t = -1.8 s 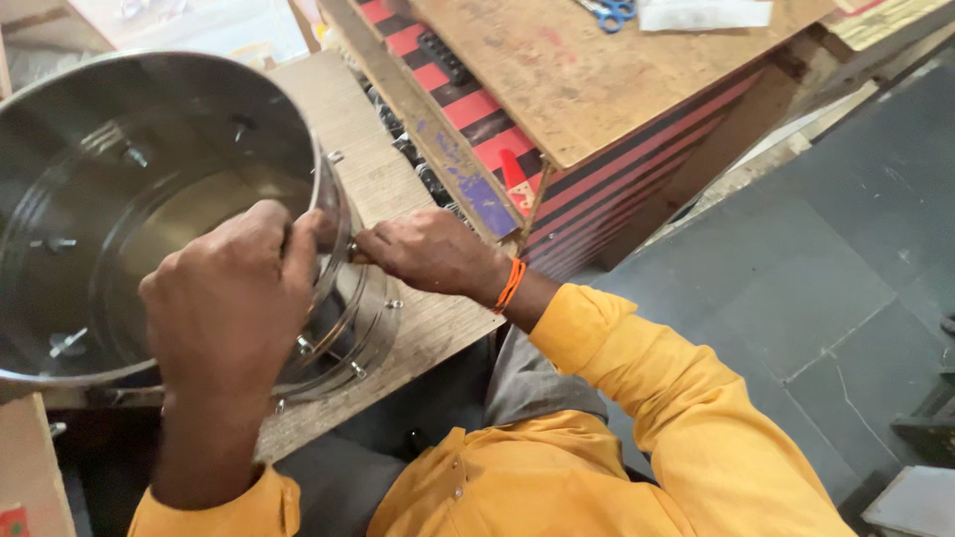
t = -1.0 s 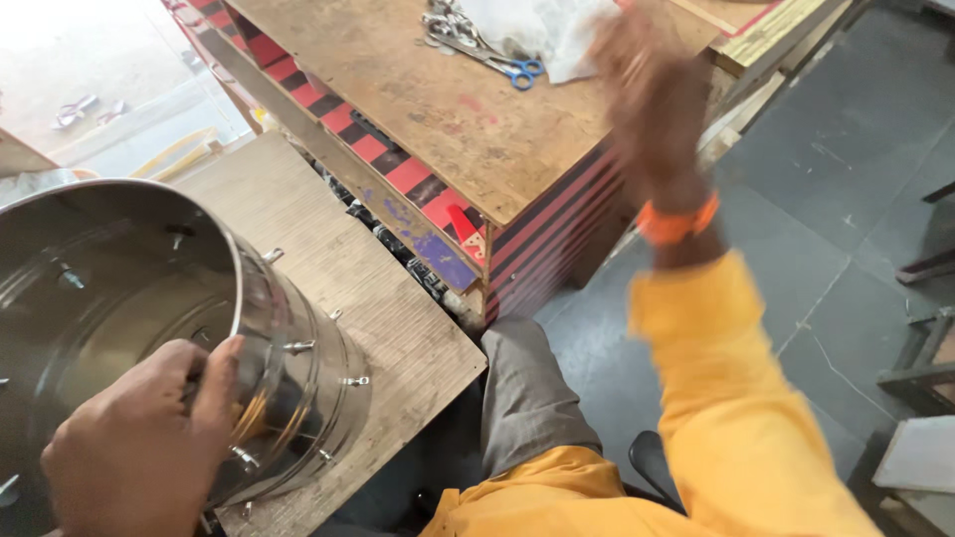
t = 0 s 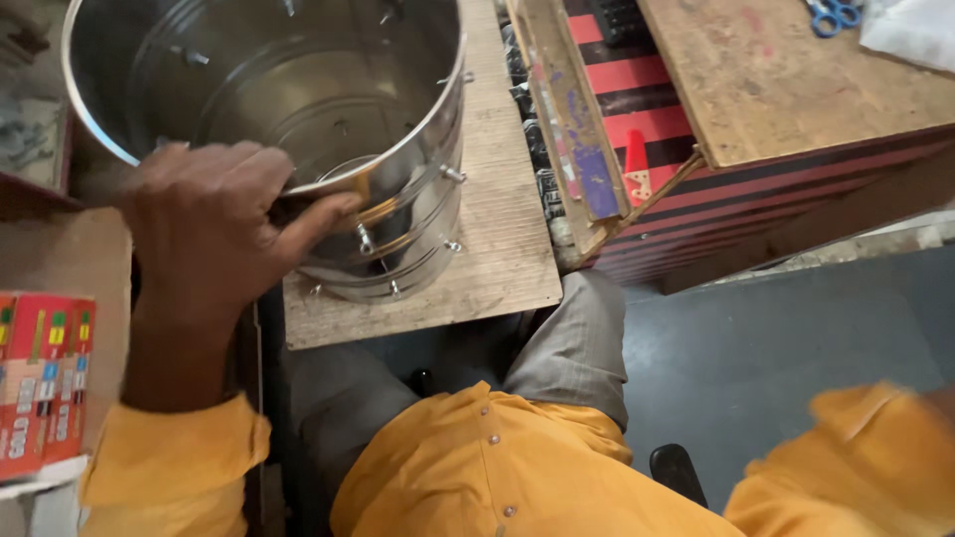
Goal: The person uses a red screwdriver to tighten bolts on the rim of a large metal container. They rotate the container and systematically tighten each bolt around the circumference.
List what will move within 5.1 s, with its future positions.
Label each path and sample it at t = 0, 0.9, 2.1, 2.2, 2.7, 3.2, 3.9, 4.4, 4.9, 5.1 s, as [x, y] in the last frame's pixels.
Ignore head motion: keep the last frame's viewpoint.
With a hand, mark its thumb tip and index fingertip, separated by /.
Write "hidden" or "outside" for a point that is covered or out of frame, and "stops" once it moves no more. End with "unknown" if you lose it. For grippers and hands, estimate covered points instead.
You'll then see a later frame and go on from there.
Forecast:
large steel cylindrical container: [284, 112] [290, 124] [286, 52] [290, 54] [278, 62] [270, 79] [285, 101] [285, 103] [276, 85] [279, 86]
red-handled screwdriver: hidden [610, 208] [500, 70] [493, 62] [466, 215] [525, 285] [622, 157] [564, 120] [490, 107] [487, 141]
left hand: [349, 205]/[263, 210] [427, 31]/[385, 44] [418, 135]/[427, 133] [419, 133]/[430, 131] [425, 133]/[433, 130] [424, 143]/[431, 140] [434, 142]/[441, 146] [430, 148]/[438, 146] [420, 143]/[428, 141] [423, 143]/[430, 139]
right hand: outside/[944, 199] [586, 210]/[589, 189] unknown

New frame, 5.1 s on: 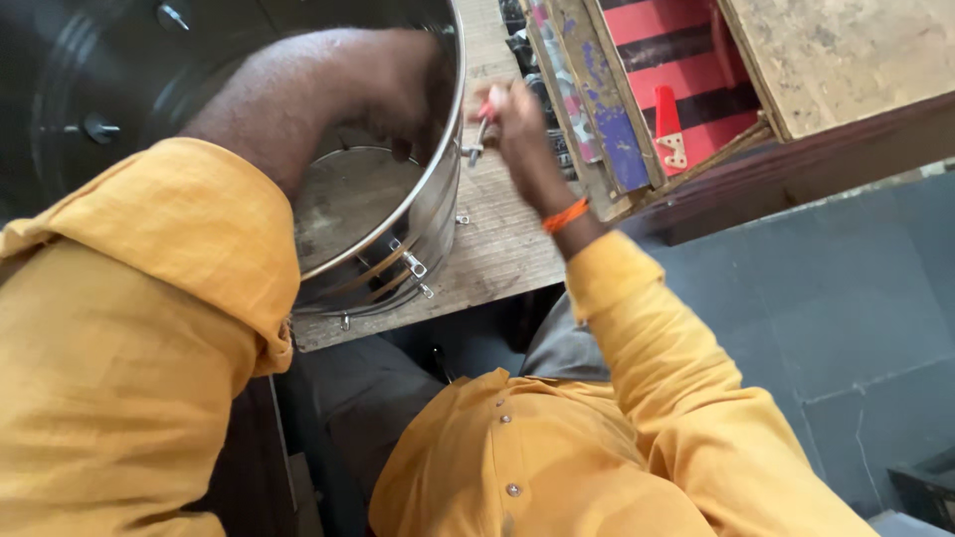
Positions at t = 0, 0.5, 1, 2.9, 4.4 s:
large steel cylindrical container: [224, 90] [228, 101] [231, 53] [242, 83] [268, 87]
red-handled screwdriver: [482, 127] [487, 248] [487, 61] [475, 74] [461, 177]
left hand: [409, 146]/[418, 138] [416, 144]/[424, 136] [413, 137]/[420, 126] [419, 175]/[433, 138] [472, 39]/[444, 90]
right hand: [500, 92]/[480, 97] [475, 347]/[491, 299] outside [474, 1]/[468, 25] [466, 208]/[464, 191]

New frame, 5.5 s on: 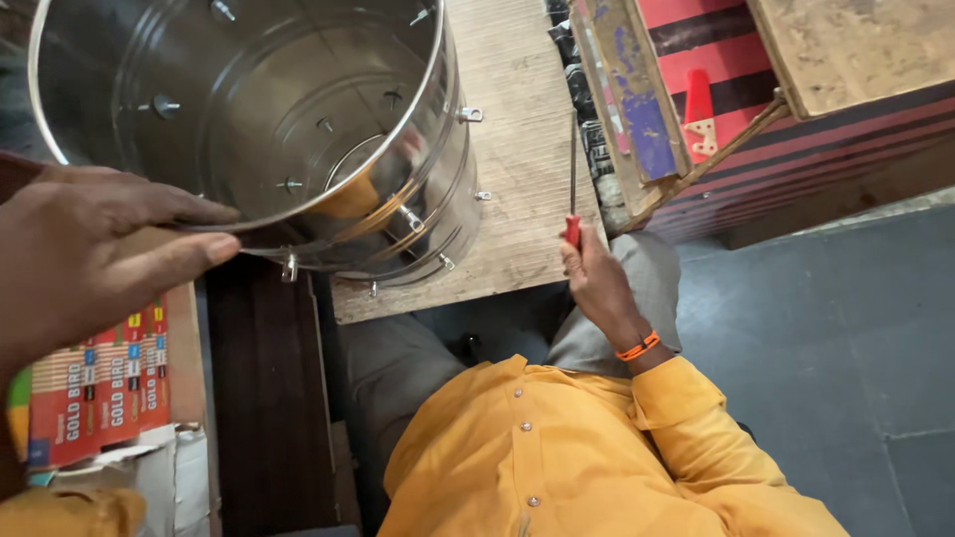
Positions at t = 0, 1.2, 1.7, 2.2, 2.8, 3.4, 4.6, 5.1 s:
large steel cylindrical container: [261, 112] [290, 98] [290, 103] [288, 89] [276, 88] [279, 82] [265, 79] [273, 72]
red-handled screwdriver: [573, 201] [615, 6] [488, 45] [490, 106] [491, 160] [500, 157] [486, 142] [494, 189]
left hand: [238, 246]/[214, 221] [455, 117]/[456, 90] [447, 120]/[454, 99] [456, 118]/[462, 93] [454, 118]/[465, 90] [456, 117]/[465, 94] [445, 108]/[455, 95] [444, 108]/[453, 91]
right hand: [562, 243]/[564, 225] [624, 20]/outside [542, 8]/[536, 14] unknown

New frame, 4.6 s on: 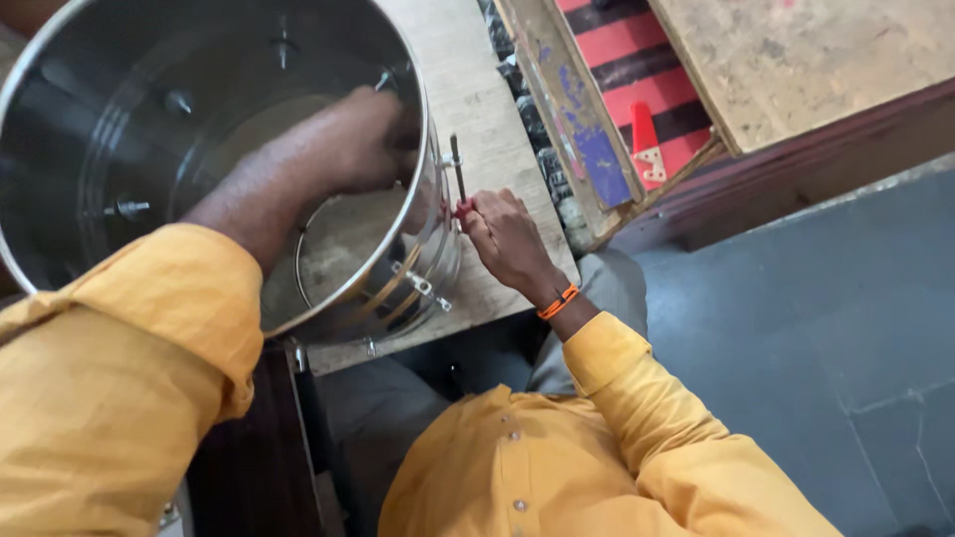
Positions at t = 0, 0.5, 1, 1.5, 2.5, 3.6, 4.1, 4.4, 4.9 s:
large steel cylindrical container: [224, 149] [232, 141] [229, 148] [235, 169] [233, 185] [210, 192] [210, 192] [210, 237] [211, 226]
red-handled screwdriver: [461, 189] [473, 242] [476, 255] [486, 234] [442, 90] [536, 294] [550, 280] [588, 299] [667, 259]
left hand: [417, 167]/[425, 151] [415, 167]/[423, 147] [425, 168]/[434, 154] [430, 172]/[435, 147] [419, 169]/[412, 158] [403, 300]/[368, 250] [429, 438]/[379, 358] [255, 399]/[159, 328] [380, 317]/[317, 348]
right hand: [469, 220]/[469, 221] [484, 294]/[483, 328] [474, 350]/[493, 332] [466, 282]/[477, 213] [442, 26]/[441, 56] [531, 311]/[546, 305] [529, 311]/[529, 290] [584, 301]/[584, 280] [707, 269]/[743, 197]

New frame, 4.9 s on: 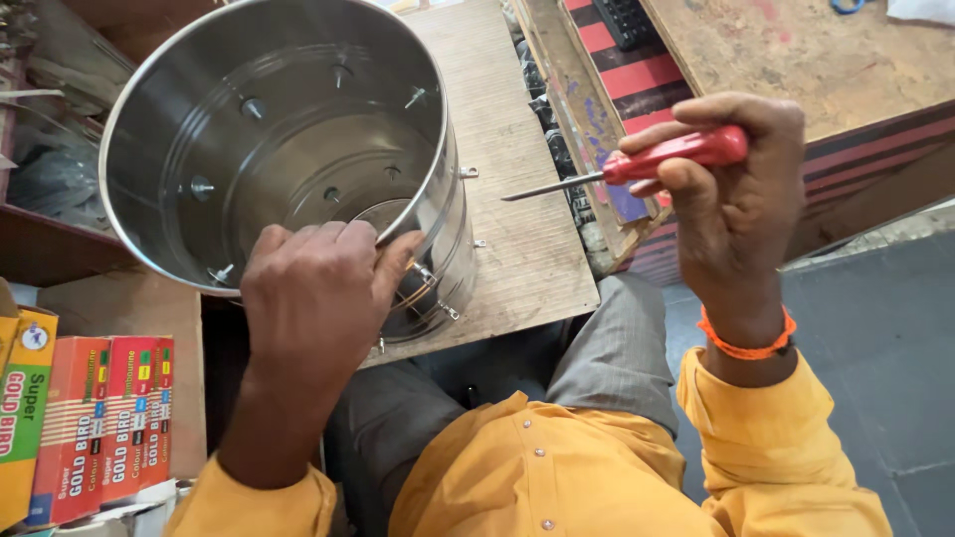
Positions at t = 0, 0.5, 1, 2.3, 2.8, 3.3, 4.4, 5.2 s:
large steel cylindrical container: [291, 164] [308, 155] [302, 145] [303, 135] [291, 136] stops
red-handled screwdriver: [642, 166] [563, 96] [491, 62] [497, 184] [479, 102] [489, 219] [478, 199] [483, 114]
left hand: [416, 241]/[364, 265] [446, 164]/[423, 149] [440, 163]/[451, 161] [452, 158]/[467, 148] [447, 159]/[462, 146] [444, 154]/[457, 140] [451, 162]/[448, 143] [443, 158]/[448, 144]
right hand: [669, 163]/[699, 116] [558, 81]/[586, 44] [479, 19]/[492, 9] [488, 219]/[518, 179] [482, 51]/[473, 49] [485, 238]/[487, 267] [462, 240]/[485, 198] [464, 21]/[451, 48]

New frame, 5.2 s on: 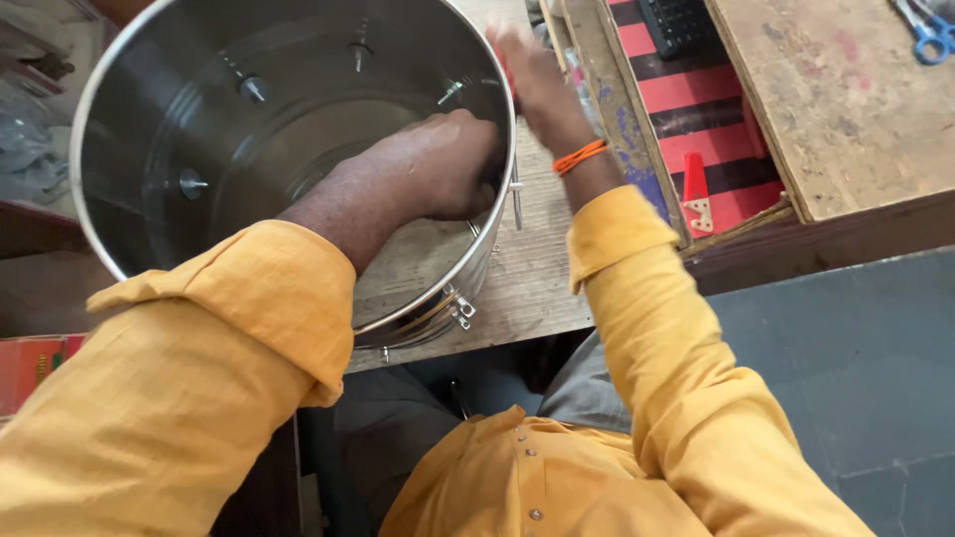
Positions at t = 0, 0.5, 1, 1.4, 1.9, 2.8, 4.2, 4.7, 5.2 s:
large steel cylindrical container: [291, 157] [303, 156] [295, 183] [298, 175] [291, 158] [298, 188] [315, 175] [314, 168] [308, 165]
red-handled screwdriver: [513, 142] [512, 153] [509, 205] [508, 229] [508, 235] [574, 274] [624, 155] [530, 138] [500, 126]
left hand: [471, 199]/[476, 180] [547, 132]/[472, 167] [509, 109]/[483, 136] [506, 95]/[485, 117] [512, 80]/[490, 106] [288, 366]/[258, 328] [484, 209]/[483, 196] [479, 196]/[470, 188] [479, 194]/[474, 181]
right hand: [507, 35]/[486, 61] [512, 118]/[502, 81] [515, 222]/[506, 205] [504, 259]/[510, 259] [502, 278]/[516, 280] [598, 311]/[599, 293] [632, 147]/[636, 128] [534, 80]/[519, 85] [502, 54]/[494, 73]

